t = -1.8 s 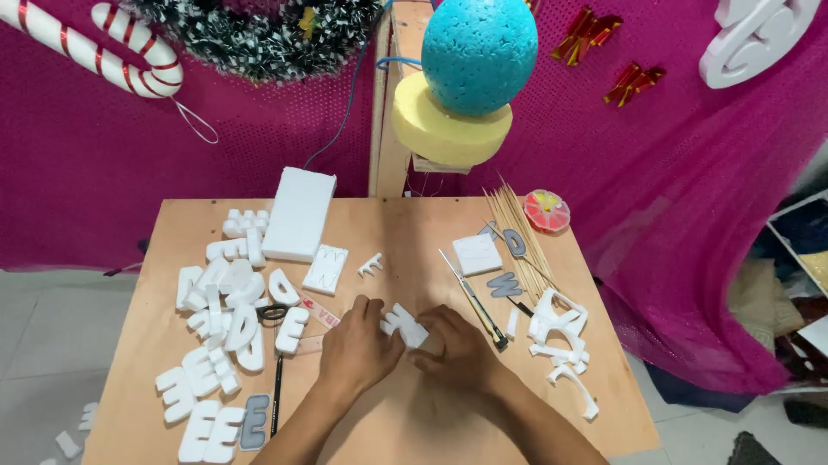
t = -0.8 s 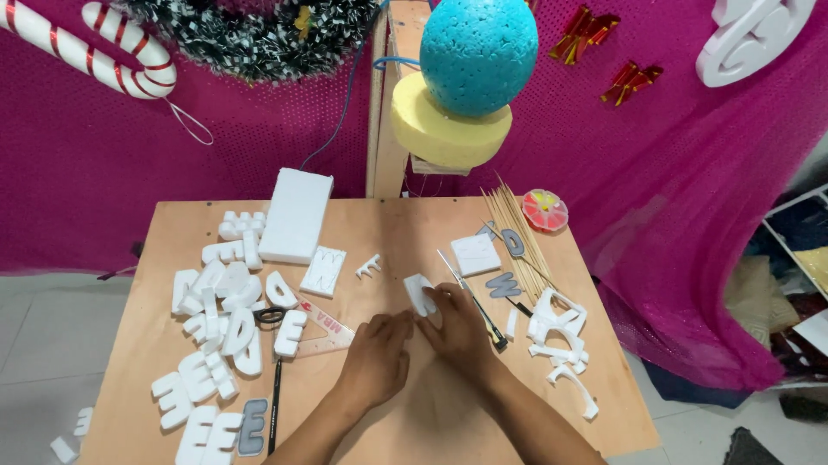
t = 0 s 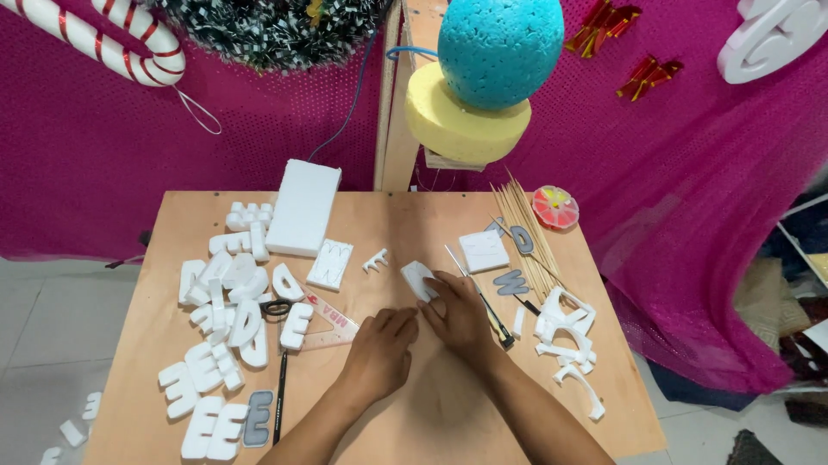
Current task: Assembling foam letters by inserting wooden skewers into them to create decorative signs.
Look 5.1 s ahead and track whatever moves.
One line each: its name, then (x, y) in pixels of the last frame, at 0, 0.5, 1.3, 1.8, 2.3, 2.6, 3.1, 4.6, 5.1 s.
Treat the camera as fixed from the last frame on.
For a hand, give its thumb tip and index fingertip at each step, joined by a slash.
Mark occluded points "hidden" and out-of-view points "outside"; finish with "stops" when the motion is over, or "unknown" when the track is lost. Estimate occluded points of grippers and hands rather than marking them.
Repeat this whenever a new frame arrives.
white foam letter W: (419, 280) (419, 282) (421, 286) (429, 294) (444, 322) (449, 322) (456, 331) (428, 326) (428, 306)
left hand: (392, 352)/(408, 340) (391, 351)/(407, 339) (390, 353)/(406, 342) (392, 351)/(407, 341) (425, 344)/(414, 312) (426, 348)/(428, 332) (425, 345)/(437, 341) (421, 351)/(416, 322) (416, 346)/(413, 323)
right hand: (423, 302)/(427, 281) (423, 304)/(429, 282) (423, 307)/(428, 286) (435, 315)/(436, 291) (470, 330)/(441, 308) (471, 321)/(447, 305) (479, 311)/(466, 298) (457, 329)/(444, 298) (427, 330)/(438, 302)

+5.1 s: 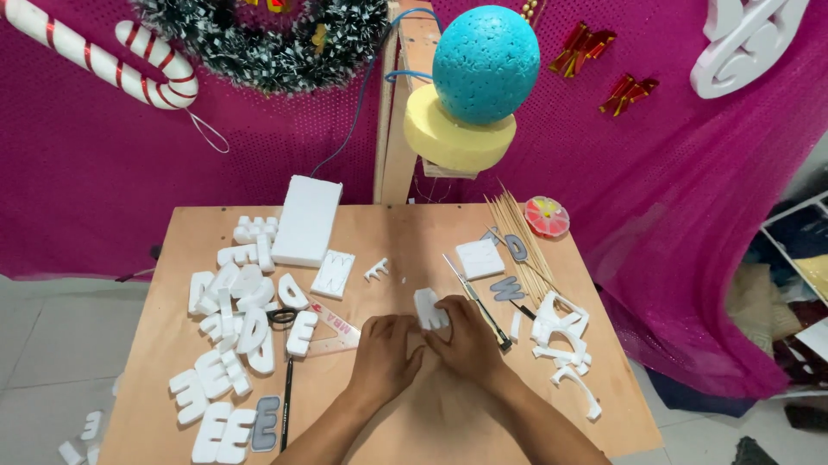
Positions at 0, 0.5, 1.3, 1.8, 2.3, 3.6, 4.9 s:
white foam letter W: (430, 310) (426, 269) (412, 254) (411, 255) stops
right hand: (429, 334)/(439, 306) (426, 294)/(431, 272) (415, 274)/(418, 257) stops

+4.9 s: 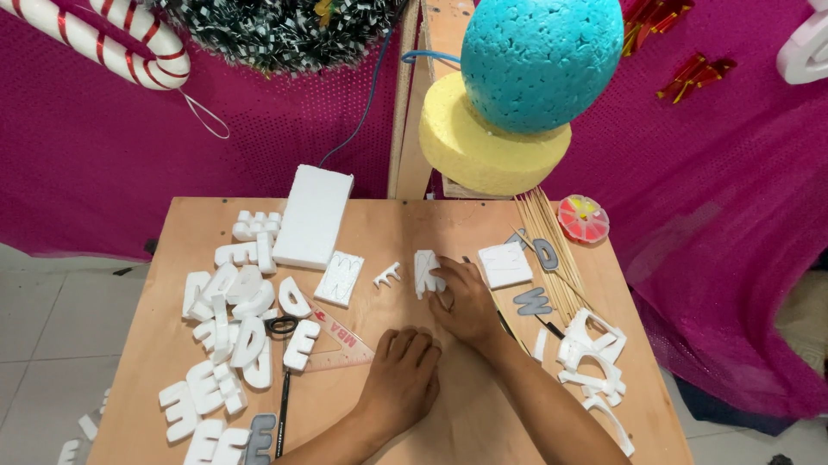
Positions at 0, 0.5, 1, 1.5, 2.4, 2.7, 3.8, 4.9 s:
right hand: (431, 292)/(432, 272) (431, 294)/(431, 274) (431, 295)/(432, 275) (431, 296)/(433, 276) (435, 300)/(432, 279) (434, 301)/(432, 281) (434, 304)/(432, 286) (433, 307)/(433, 289)

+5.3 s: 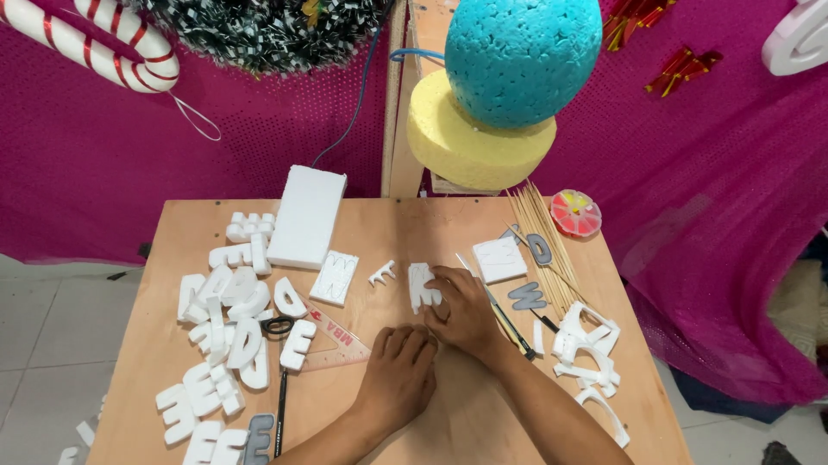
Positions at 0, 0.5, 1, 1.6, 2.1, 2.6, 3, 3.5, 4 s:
left hand: (424, 363)/(432, 347) (424, 363)/(432, 349) (429, 361)/(417, 314) (428, 363)/(416, 315) (429, 361)/(414, 312) (428, 363)/(419, 315) stops

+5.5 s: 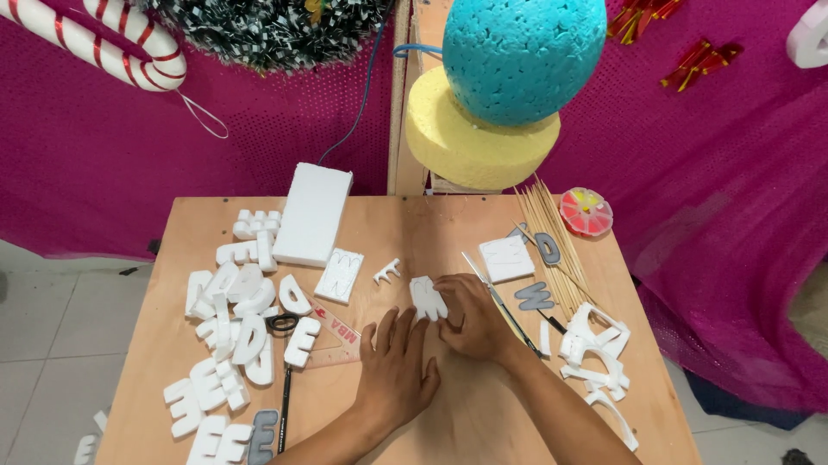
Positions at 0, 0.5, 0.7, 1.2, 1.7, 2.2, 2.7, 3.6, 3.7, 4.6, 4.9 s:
right hand: (444, 319)/(436, 290) (441, 319)/(434, 291) (441, 319)/(434, 289) (440, 318)/(433, 287) (440, 317)/(432, 287) (439, 315)/(431, 286) (437, 314)/(431, 286) stops

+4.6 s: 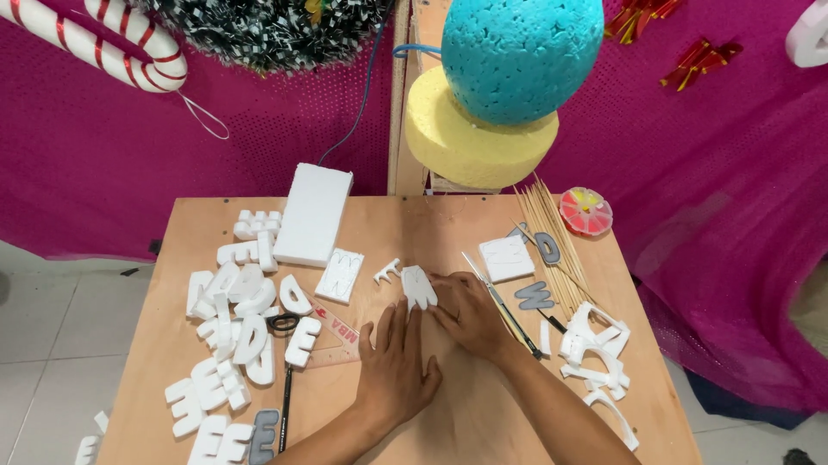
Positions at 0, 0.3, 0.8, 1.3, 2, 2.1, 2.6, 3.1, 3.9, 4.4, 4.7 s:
right hand: (429, 307)/(431, 281) (432, 310)/(431, 281) (437, 312)/(432, 285) (436, 315)/(432, 288) (437, 317)/(432, 290) (437, 318)/(431, 290) (437, 317)/(431, 292) (437, 319)/(430, 294) (436, 319)/(431, 299) stops

